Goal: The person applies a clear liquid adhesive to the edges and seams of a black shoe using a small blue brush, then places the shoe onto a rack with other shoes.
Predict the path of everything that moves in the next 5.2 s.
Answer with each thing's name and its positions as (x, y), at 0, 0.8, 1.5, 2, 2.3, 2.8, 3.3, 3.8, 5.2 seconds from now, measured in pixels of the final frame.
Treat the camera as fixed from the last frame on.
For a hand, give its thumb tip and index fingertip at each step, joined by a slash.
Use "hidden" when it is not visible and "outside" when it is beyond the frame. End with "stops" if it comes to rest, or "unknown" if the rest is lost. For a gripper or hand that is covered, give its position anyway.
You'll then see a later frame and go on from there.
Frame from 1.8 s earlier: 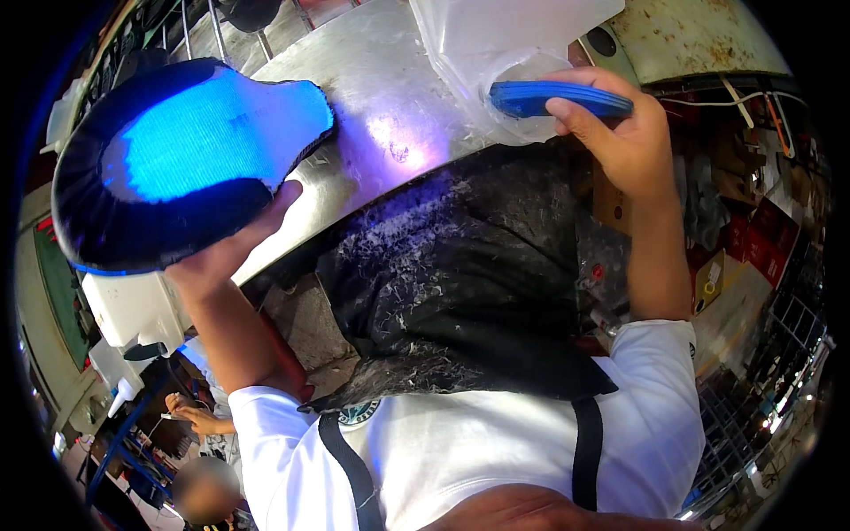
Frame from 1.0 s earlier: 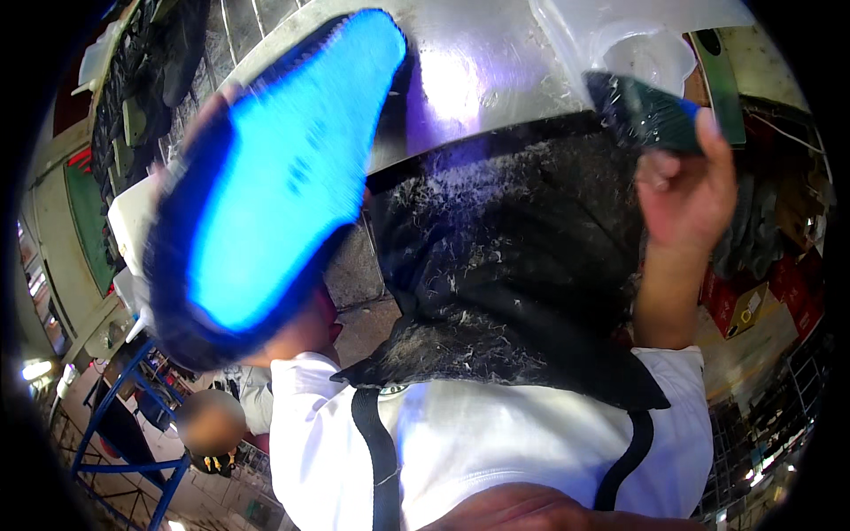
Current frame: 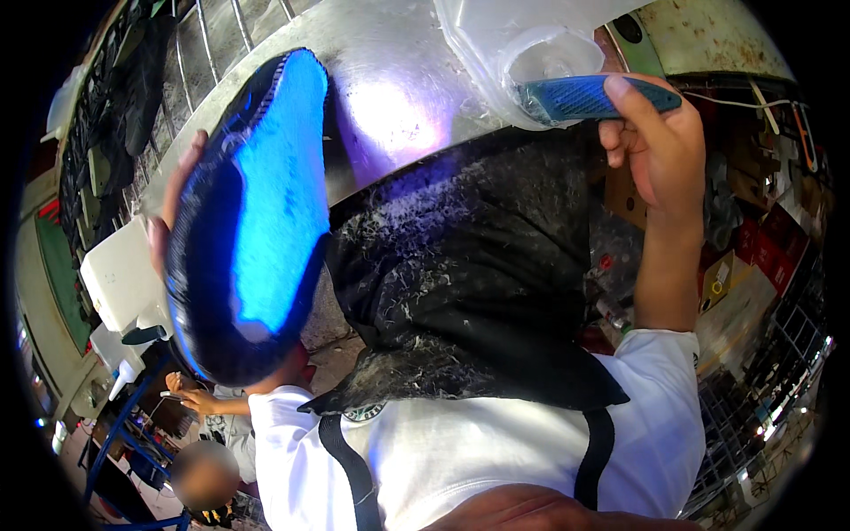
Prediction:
black shoe on a last: (252, 219) (299, 236) (304, 237) (303, 235) (301, 232) (298, 230) (300, 222) (307, 225) (316, 246)
small blue-green brush: (598, 98) (611, 94) (389, 162) (409, 176) (415, 295) (404, 156) (391, 89) (406, 146) (441, 299)
left hand: (147, 223)/(189, 143) (238, 318)/(244, 225) (340, 252)/(273, 314) (330, 267)/(271, 320) (333, 281)/(270, 324) (333, 279)/(259, 318) (340, 285)/(279, 319) (338, 276)/(278, 321) (323, 283)/(305, 299)
right hand: (617, 84)/(602, 82) (629, 78)/(610, 74) (429, 165)/(386, 150) (431, 199)/(411, 169) (430, 302)/(402, 264) (403, 168)/(395, 145) (374, 100)/(374, 76) (414, 160)/(392, 131) (443, 309)/(424, 265)

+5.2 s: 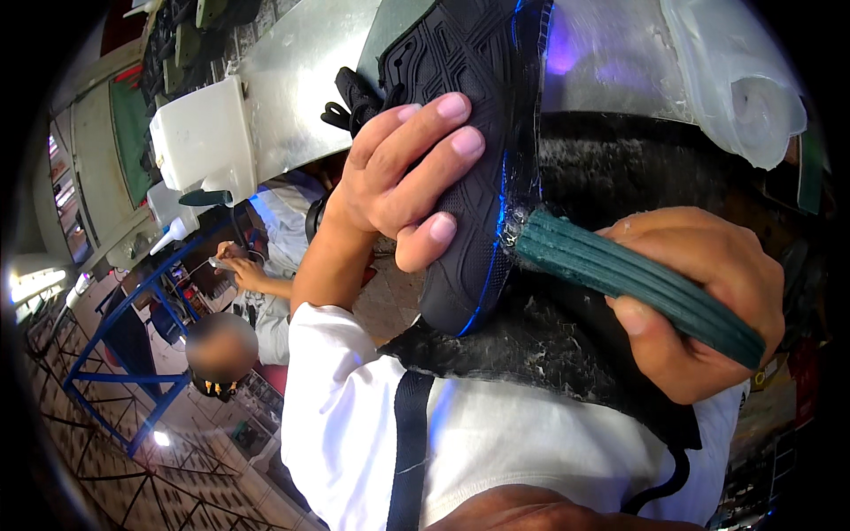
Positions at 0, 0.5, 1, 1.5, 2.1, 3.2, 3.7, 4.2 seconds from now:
black shoe on a last: (478, 153) (494, 171) (514, 151) (521, 161) (543, 160) outside outside outside
small blue-green brush: (631, 283) (616, 389) (670, 337) (752, 238) (692, 431) hidden (815, 237) hidden
left hand: (464, 197)/(449, 209) (459, 160)/(462, 145) (510, 129)/(476, 80) (496, 120)/(496, 80) (495, 102)/(520, 29) unknown
right hand: (624, 294)/(633, 237) (617, 418)/(640, 347) (660, 365)/(685, 306) (765, 291)/(740, 172) (673, 441)/(711, 401) unknown

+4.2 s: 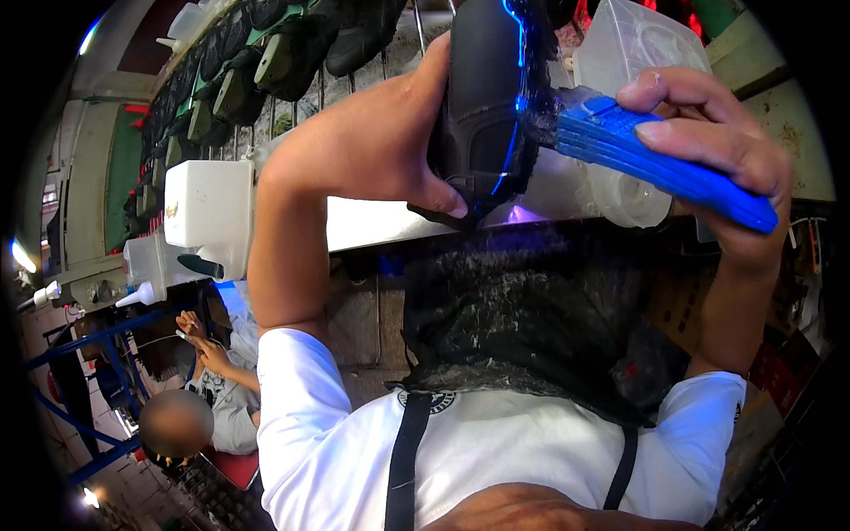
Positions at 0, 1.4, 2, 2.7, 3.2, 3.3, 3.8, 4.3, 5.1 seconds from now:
black shoe on a last: (491, 106) (458, 150) (453, 127) (462, 99) (390, 133) (396, 128) (383, 137) (453, 178) (480, 219)
small blue-green brush: (657, 159) (566, 198) (567, 161) (634, 54) (705, 209) (669, 200) (665, 200) (677, 227) (633, 183)
left hand: (444, 205)/(489, 78) (463, 147)/(453, 29) (499, 156)/(451, 13) (464, 185)/(424, 24) (444, 236)/(394, 147) (440, 241)/(389, 164) (426, 240)/(389, 181) (423, 190)/(396, 77) (447, 201)/(459, 104)
right hand: (670, 199)/(647, 131) (559, 208)/(561, 175) (551, 170)/(559, 135) (623, 44)/(608, 22) (707, 199)/(707, 187) (664, 200)/(676, 187) (653, 201)/(665, 187) (693, 214)/(684, 211) (650, 225)/(636, 174)

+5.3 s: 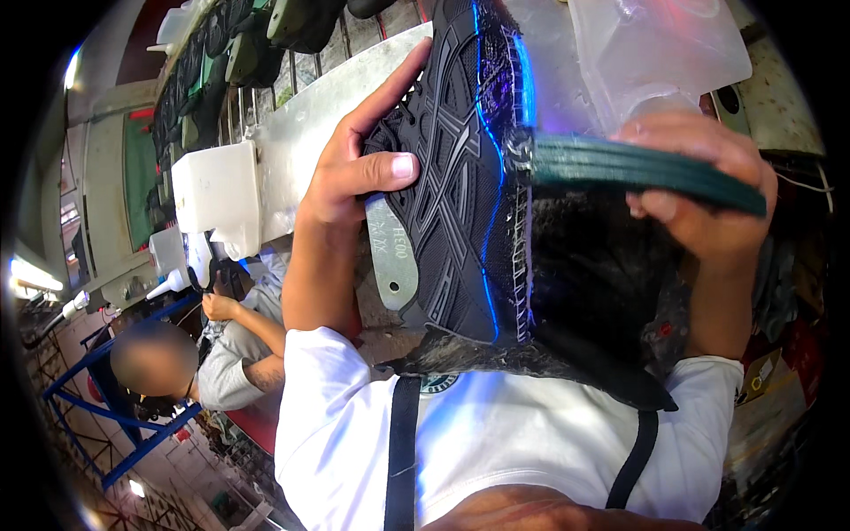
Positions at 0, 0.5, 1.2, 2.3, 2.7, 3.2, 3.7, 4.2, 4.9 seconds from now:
black shoe on a last: (462, 179) (474, 190) (460, 201) (469, 177) (466, 160) (443, 153) (441, 161) (457, 160) (446, 230)
small blue-green brush: (640, 167) (647, 272) (634, 253) (706, 287) (776, 218) hidden (798, 126) (796, 143) (675, 99)
left hand: (412, 169)/(426, 52) (421, 171)/(431, 52) (413, 163)/(431, 54) (392, 115)/(426, 75) (385, 119)/(431, 101) (403, 177)/(485, 197) (440, 203)/(512, 235) (484, 204)/(537, 231) (457, 187)/(497, 224)
right hand: (652, 197)/(634, 137) (651, 281)/(648, 242) (643, 292)/(629, 227) (729, 298)/(724, 230) (779, 249)/(760, 178) (783, 137)/(744, 65) (773, 132)/(739, 75) (809, 200)/(806, 166) (725, 90)/(677, 90)

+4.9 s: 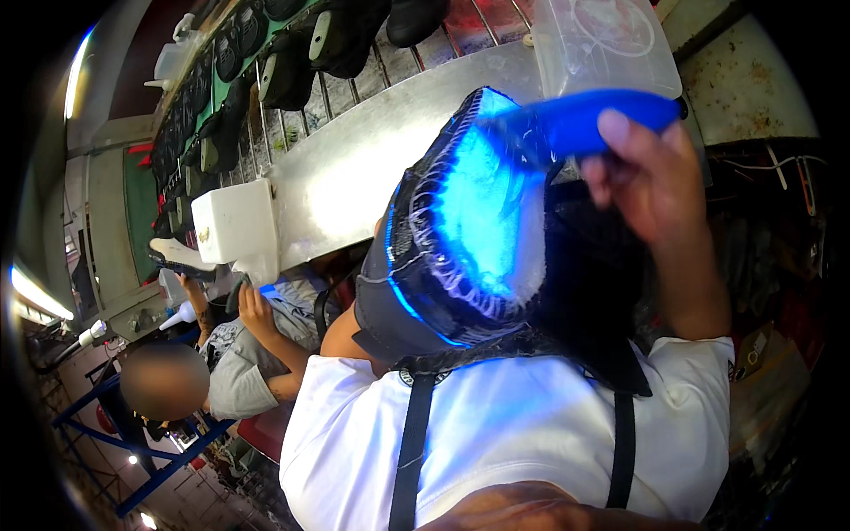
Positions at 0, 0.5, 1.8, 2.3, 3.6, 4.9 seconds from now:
black shoe on a last: (452, 232) (449, 204) (474, 208) (414, 157) outside hidden
small blue-green brush: (584, 125) (606, 87) (660, 131) (754, 119) (721, 163) (650, 14)
left hand: (456, 201)/(487, 224) (461, 214)/(489, 243) (476, 238)/(504, 262) (326, 186)/(356, 117) outside (284, 26)/(240, 29)
right hand: (616, 110)/(587, 117) (633, 76)/(595, 50) (731, 182)/(693, 114) (784, 140)/(761, 120) (731, 185)/(719, 150) (685, 1)/(666, 11)

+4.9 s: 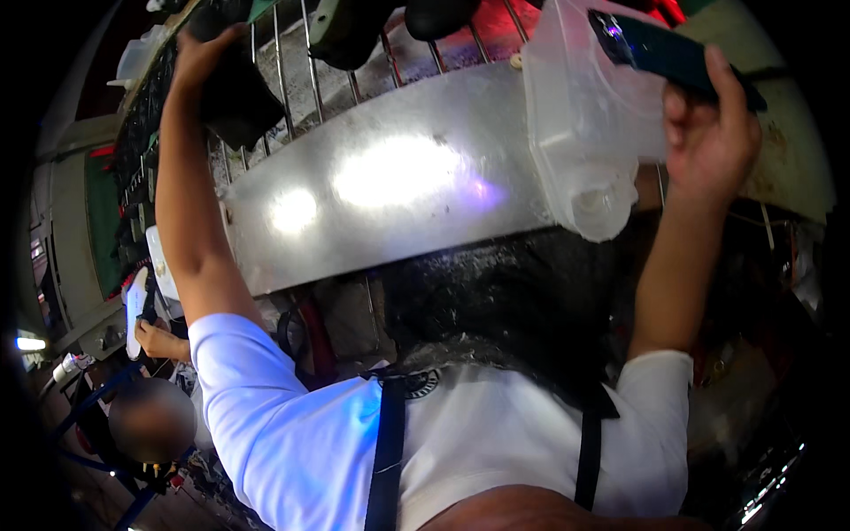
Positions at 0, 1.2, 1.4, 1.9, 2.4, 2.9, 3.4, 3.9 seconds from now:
black shoe on a last: (236, 86) (337, 125) (335, 171) (385, 240) (414, 262) (410, 259) (412, 257) (409, 252)
small blue-green brush: (671, 58) (622, 195) (614, 189) (620, 196) (605, 258) (492, 301) (497, 304) (502, 220)
left hand: (240, 26)/(194, 30) (392, 162)/(367, 113) (400, 189)/(376, 130) (448, 235)/(388, 136) (390, 320)/(385, 249) (424, 285)/(395, 306) (424, 288)/(394, 304) (412, 327)/(400, 289)
right hand: (716, 55)/(690, 59) (638, 183)/(628, 180) (606, 192)/(618, 172) (622, 198)/(619, 184) (625, 242)/(606, 232) (509, 324)/(495, 284) (496, 310)/(495, 281) (509, 231)/(498, 204)

